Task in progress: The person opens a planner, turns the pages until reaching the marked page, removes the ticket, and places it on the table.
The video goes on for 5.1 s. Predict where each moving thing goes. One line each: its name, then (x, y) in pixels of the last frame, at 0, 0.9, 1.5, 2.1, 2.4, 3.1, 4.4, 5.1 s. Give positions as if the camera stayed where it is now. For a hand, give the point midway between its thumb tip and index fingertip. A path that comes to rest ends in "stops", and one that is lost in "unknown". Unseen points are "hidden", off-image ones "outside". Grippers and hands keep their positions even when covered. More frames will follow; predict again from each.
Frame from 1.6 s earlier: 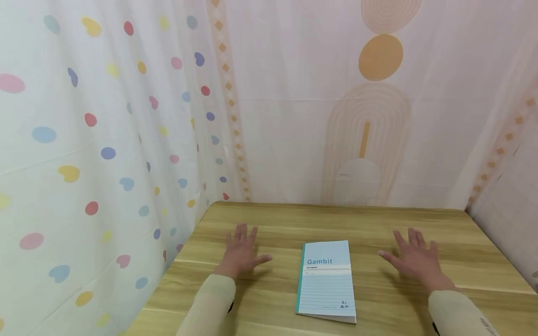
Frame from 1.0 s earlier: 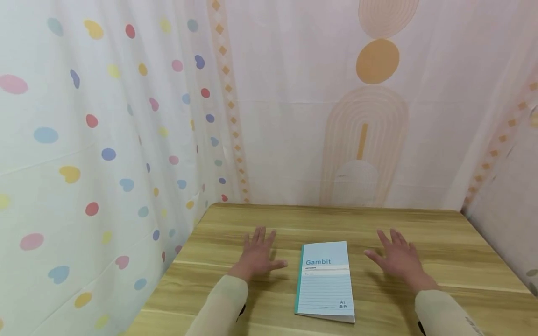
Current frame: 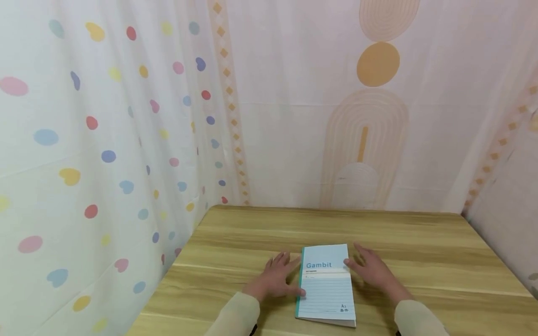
light blue lined notebook: (325, 284) (325, 283) (325, 280) (324, 282) (324, 284) (311, 281) (316, 287) (316, 287)
left hand: (291, 273) (291, 283) unknown
right hand: (337, 250) (329, 248) (320, 236) (300, 229) (290, 234) (309, 270) (338, 266) (338, 266)

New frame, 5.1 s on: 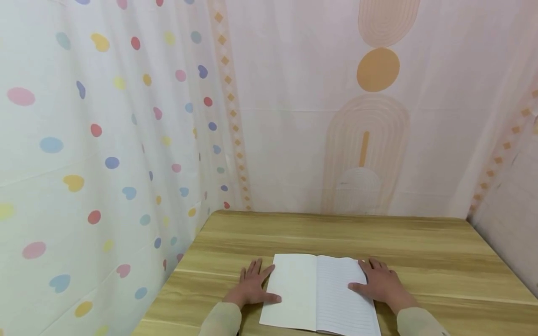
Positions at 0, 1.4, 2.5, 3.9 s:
left hand: (265, 279) (257, 262) (264, 278) unknown
right hand: (340, 272) (291, 292) (341, 270) (335, 247)

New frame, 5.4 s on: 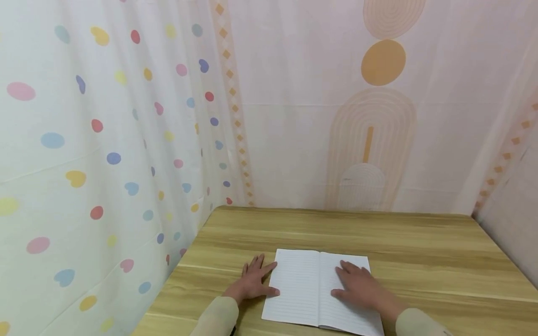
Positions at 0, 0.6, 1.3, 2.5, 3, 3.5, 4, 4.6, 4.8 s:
right hand: (322, 279) (347, 268) (343, 268) (295, 294) (307, 287) (343, 270) (346, 268) (343, 269) (341, 262)

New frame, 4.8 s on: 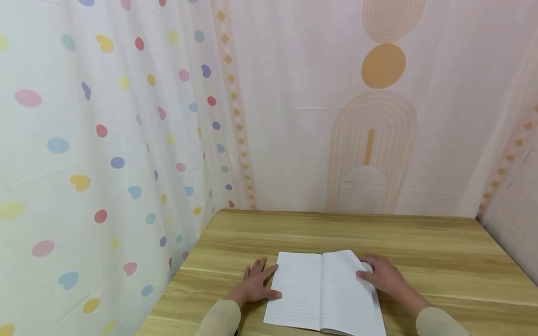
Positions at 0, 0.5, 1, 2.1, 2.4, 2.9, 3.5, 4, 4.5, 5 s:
right hand: (343, 265) (338, 245) (307, 256) (327, 280) (346, 271) (348, 270) (345, 272) (343, 256) (330, 244) (302, 289)

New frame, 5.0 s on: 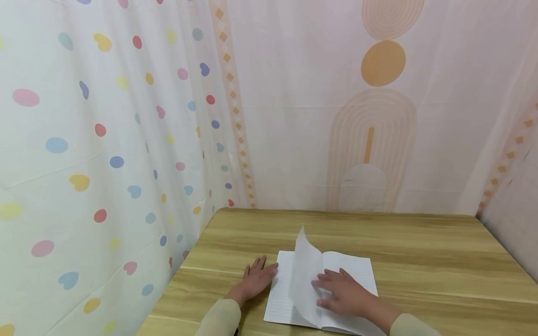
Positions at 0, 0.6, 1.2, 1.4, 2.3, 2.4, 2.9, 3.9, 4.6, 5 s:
right hand: (302, 288) (309, 293) (346, 269) unknown

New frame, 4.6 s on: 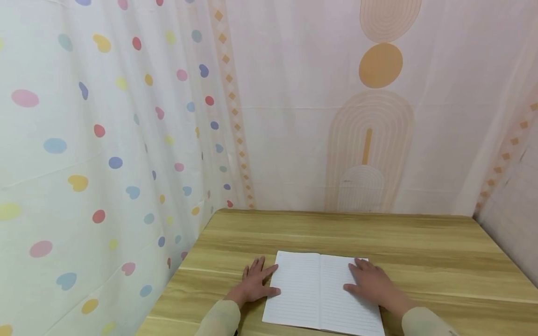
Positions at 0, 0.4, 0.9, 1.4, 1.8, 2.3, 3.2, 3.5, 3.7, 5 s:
right hand: (334, 275) (348, 269) (348, 269) (342, 270) (339, 251) (324, 242) (310, 290) (331, 276) (338, 272) (344, 269)

